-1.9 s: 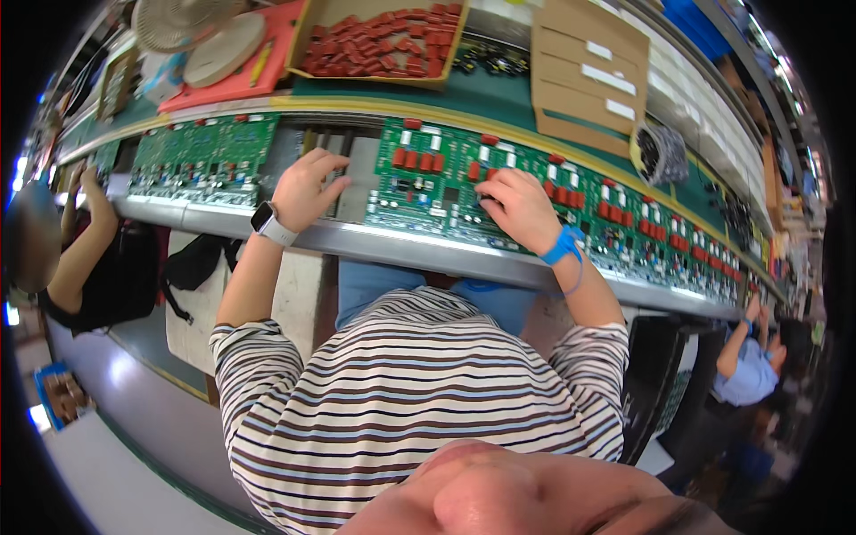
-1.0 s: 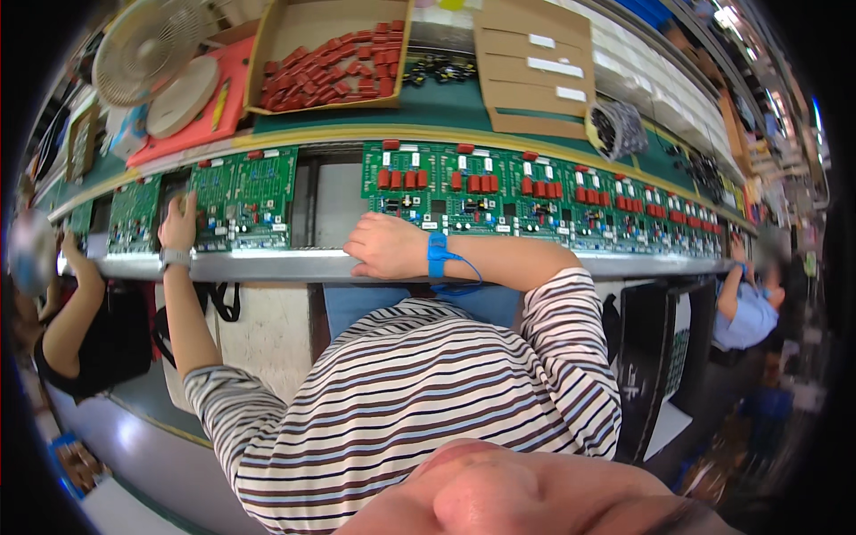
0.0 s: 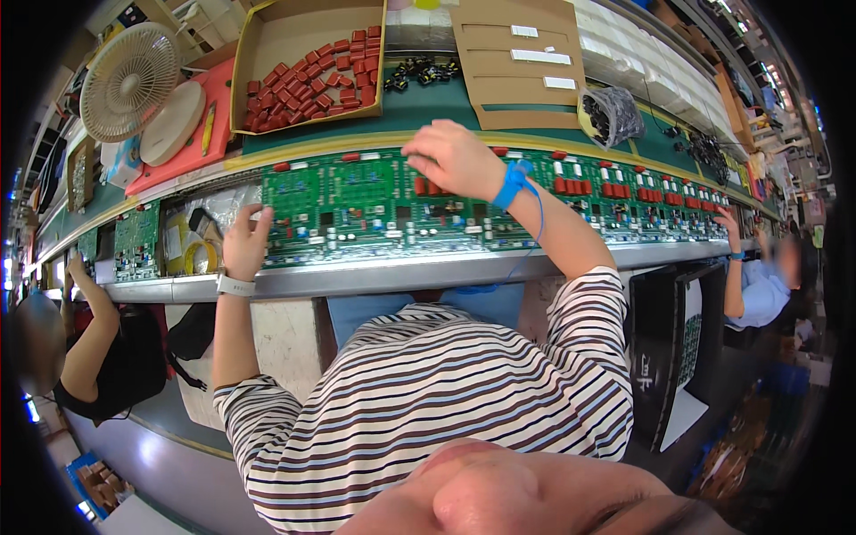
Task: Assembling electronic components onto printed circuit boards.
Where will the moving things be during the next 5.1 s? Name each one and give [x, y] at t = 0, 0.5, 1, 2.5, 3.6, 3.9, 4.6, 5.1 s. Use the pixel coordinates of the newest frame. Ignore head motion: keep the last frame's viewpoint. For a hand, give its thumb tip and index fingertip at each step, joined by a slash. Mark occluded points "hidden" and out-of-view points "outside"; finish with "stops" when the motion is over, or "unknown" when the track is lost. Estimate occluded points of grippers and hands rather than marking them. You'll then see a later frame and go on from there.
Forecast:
green circuit board panel: [334, 207] [374, 205] [361, 203] stops
small white connector: hidden hidden hidden [407, 117] [396, 159] [399, 158] [414, 158] [414, 161]
small white connector: hidden hidden hidden [390, 118] [360, 154] [377, 155] [372, 152] [369, 149]
left hand: [269, 211]/[261, 207] [317, 221]/[305, 204] [312, 199]/[298, 184] [391, 119]/[400, 111] [371, 162]/[374, 156] [387, 160]/[386, 151] [406, 158]/[403, 155] [376, 154]/[373, 141]
right hand: [412, 163]/[411, 158] [509, 56]/[507, 53] [494, 33]/[510, 29] [402, 121]/[402, 110] [400, 153]/[403, 148] [403, 150]/[411, 141] [418, 163]/[414, 153] unknown

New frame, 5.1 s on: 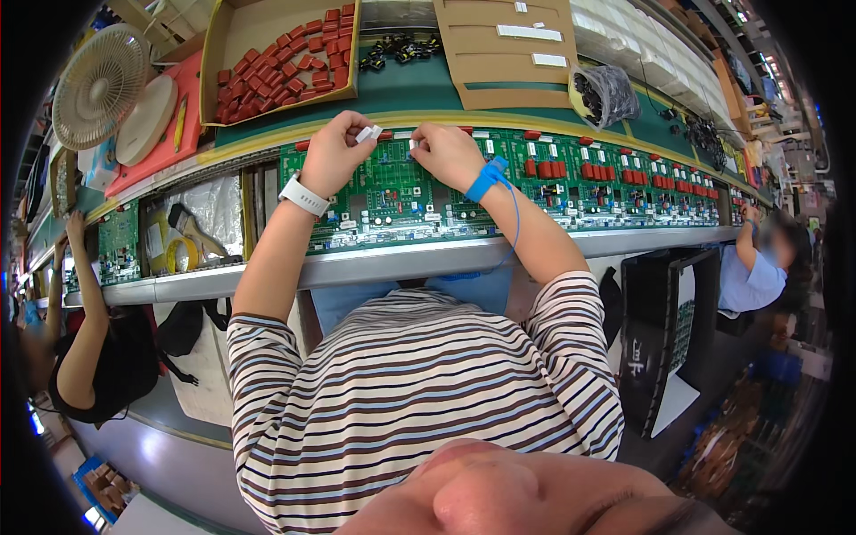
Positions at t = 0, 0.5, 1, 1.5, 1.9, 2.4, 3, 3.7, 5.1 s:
small white connector: [364, 134] [363, 131] [362, 140] [367, 153] [363, 153] [362, 153] hidden hidden hidden
small white connector: hidden hidden hidden hidden hidden hidden [420, 137] [394, 122] [346, 157]
small white connector: [376, 131] [351, 132] [348, 142] hidden hidden hidden hidden hidden [285, 160]
left hand: [373, 139]/[368, 124] [365, 136]/[361, 128] [371, 147]/[365, 140] [386, 156]/[381, 152] [378, 152]/[370, 141] [376, 152]/[368, 145] [388, 153]/[379, 148] [376, 165]/[386, 155] [284, 156]/[287, 143]

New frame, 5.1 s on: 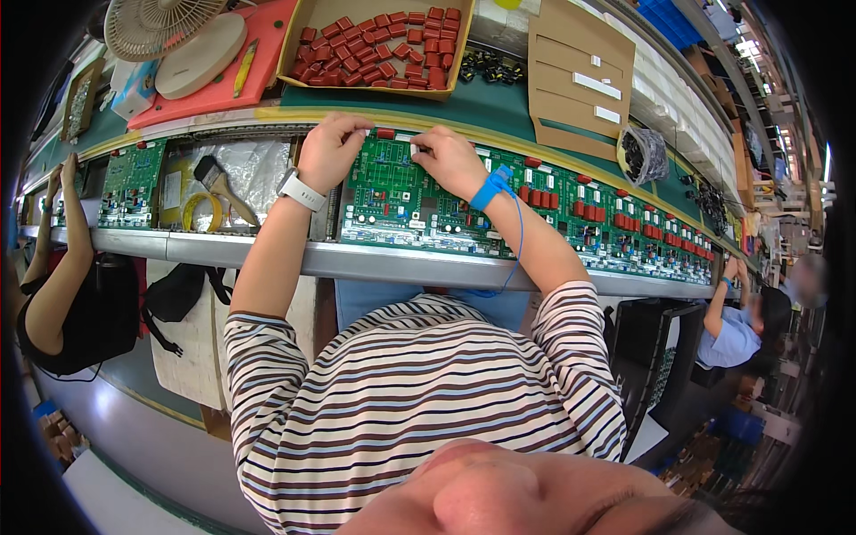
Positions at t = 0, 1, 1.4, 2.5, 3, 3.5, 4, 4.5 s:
small white connector: [366, 134] [357, 145] [359, 145] [367, 147] [372, 148] stops
red film capacitor: hidden hidden hidden hidden [452, 143] [466, 171] [474, 170] [458, 180]
left hand: [362, 130]/[366, 119] [370, 144]/[369, 134] [370, 146]/[367, 137] [375, 147]/[371, 143] [373, 148]/[370, 143] [382, 101]/[374, 95] [373, 58]/[366, 50] [406, 149]/[407, 132]
right hand: [417, 157]/[415, 143] [409, 137]/[410, 126] [383, 78]/[390, 63] [389, 68]/[384, 63] [462, 142]/[451, 133] [469, 183]/[468, 160] [482, 169]/[476, 161] [461, 194]/[457, 171]

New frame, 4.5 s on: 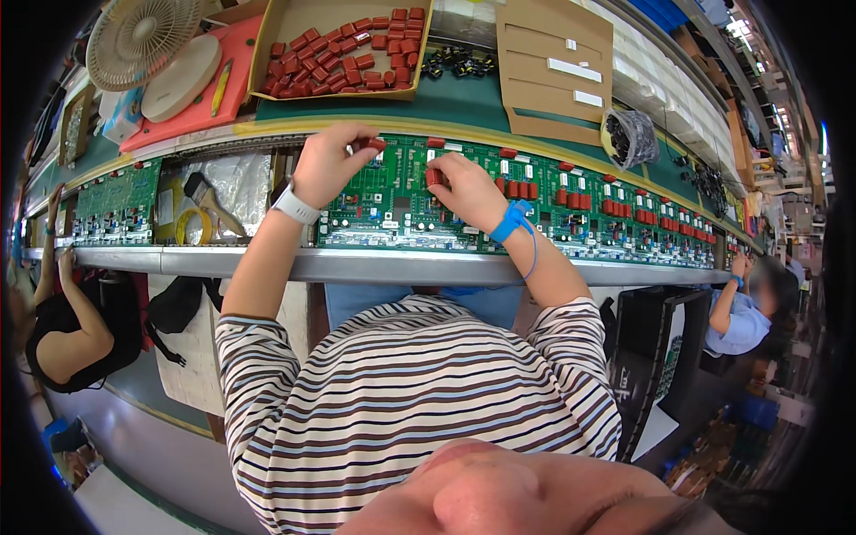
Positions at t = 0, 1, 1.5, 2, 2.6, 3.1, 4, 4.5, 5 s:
red film capacitor: [377, 144] [360, 171] [361, 173] [378, 183] [399, 178] stops
red film capacitor: hidden hidden hidden hidden hidden [417, 112] [454, 183] [448, 183] [444, 183]
red film capacitor: hidden hidden hidden hidden hidden hidden hidden [333, 78] [348, 153]
left hand: [373, 148]/[373, 132] [367, 179]/[363, 162] [366, 181]/[363, 164] [369, 186]/[366, 173] [373, 184]/[371, 171] [379, 181]/[378, 169] [340, 76]/[329, 76] [348, 76]/[343, 67] [349, 159]/[351, 141]
right hand: [435, 188]/[430, 166] [432, 183]/[426, 169] [428, 186]/[424, 177] [382, 124]/[383, 116] [353, 80]/[359, 75] [386, 117]/[388, 97] [447, 188]/[443, 171] stops

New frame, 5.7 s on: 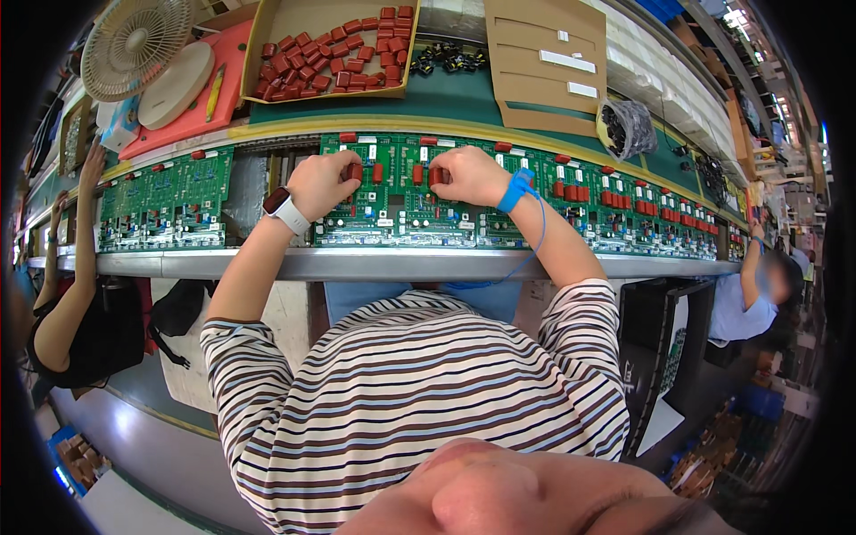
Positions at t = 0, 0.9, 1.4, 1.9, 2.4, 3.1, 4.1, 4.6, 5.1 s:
red film capacitor: [356, 171] [358, 171] [373, 172] [389, 173] stops
red film capacitor: hidden hidden hidden [408, 78] [472, 171] [470, 174] stops
red film capacitor: hidden hidden hidden hidden [316, 58] [348, 142] [363, 171] [367, 171] [377, 172]
left hand: [354, 182]/[356, 166] [358, 181]/[357, 169] [371, 180]/[373, 166] [280, 77]/[277, 76] [316, 64]/[314, 59] [348, 152]/[347, 132] [359, 181]/[359, 165] [365, 180]/[361, 171] [376, 172]/[375, 154]
right hand: [438, 189]/[435, 172] [355, 76]/[356, 60] [354, 74]/[350, 64] [408, 85]/[401, 75] [472, 179]/[468, 160] [469, 185]/[469, 165] [464, 189]/[468, 177] [377, 76]/[372, 72] [352, 76]/[351, 71]

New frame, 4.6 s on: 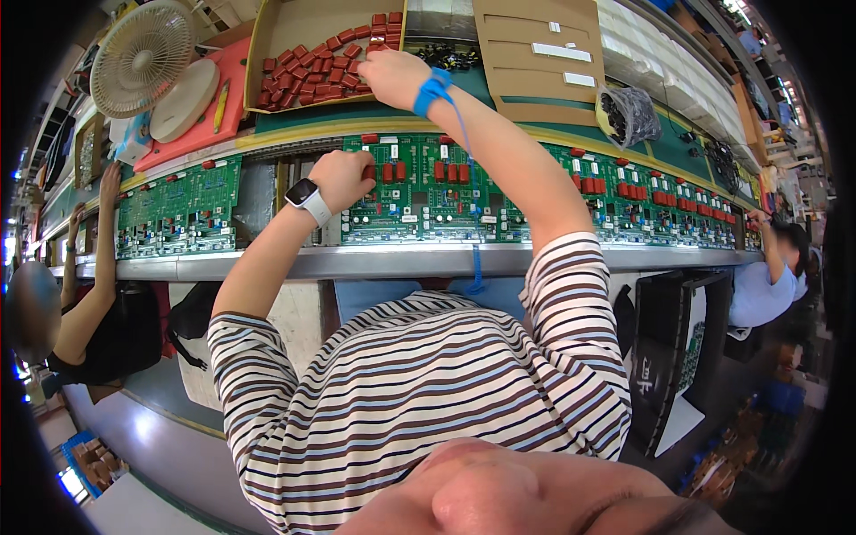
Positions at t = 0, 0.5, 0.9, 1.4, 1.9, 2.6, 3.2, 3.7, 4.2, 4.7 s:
red film capacitor: hidden hidden [428, 116] [486, 172] stops
red film capacitor: hidden hidden hidden [329, 97] [350, 171] [357, 174] [354, 173] [361, 176] [364, 177] hidden
left hand: [369, 182]/[365, 173] [378, 173]/[377, 156] [291, 82]/[289, 72] [331, 102]/[332, 91] [352, 181]/[350, 163] [357, 184]/[357, 168] [355, 182]/[352, 166] [359, 186]/[358, 172] [363, 183]/[371, 157] [377, 162]/[374, 145]
right hand: [373, 81]/[369, 77] [352, 83]/[351, 79] [429, 125]/[421, 111] [488, 181]/[487, 165] [485, 182]/[487, 171] [486, 183]/[488, 173] [550, 137]/[552, 131] [612, 112]/[619, 109] [614, 108]/[615, 108] [606, 116]/[612, 119]

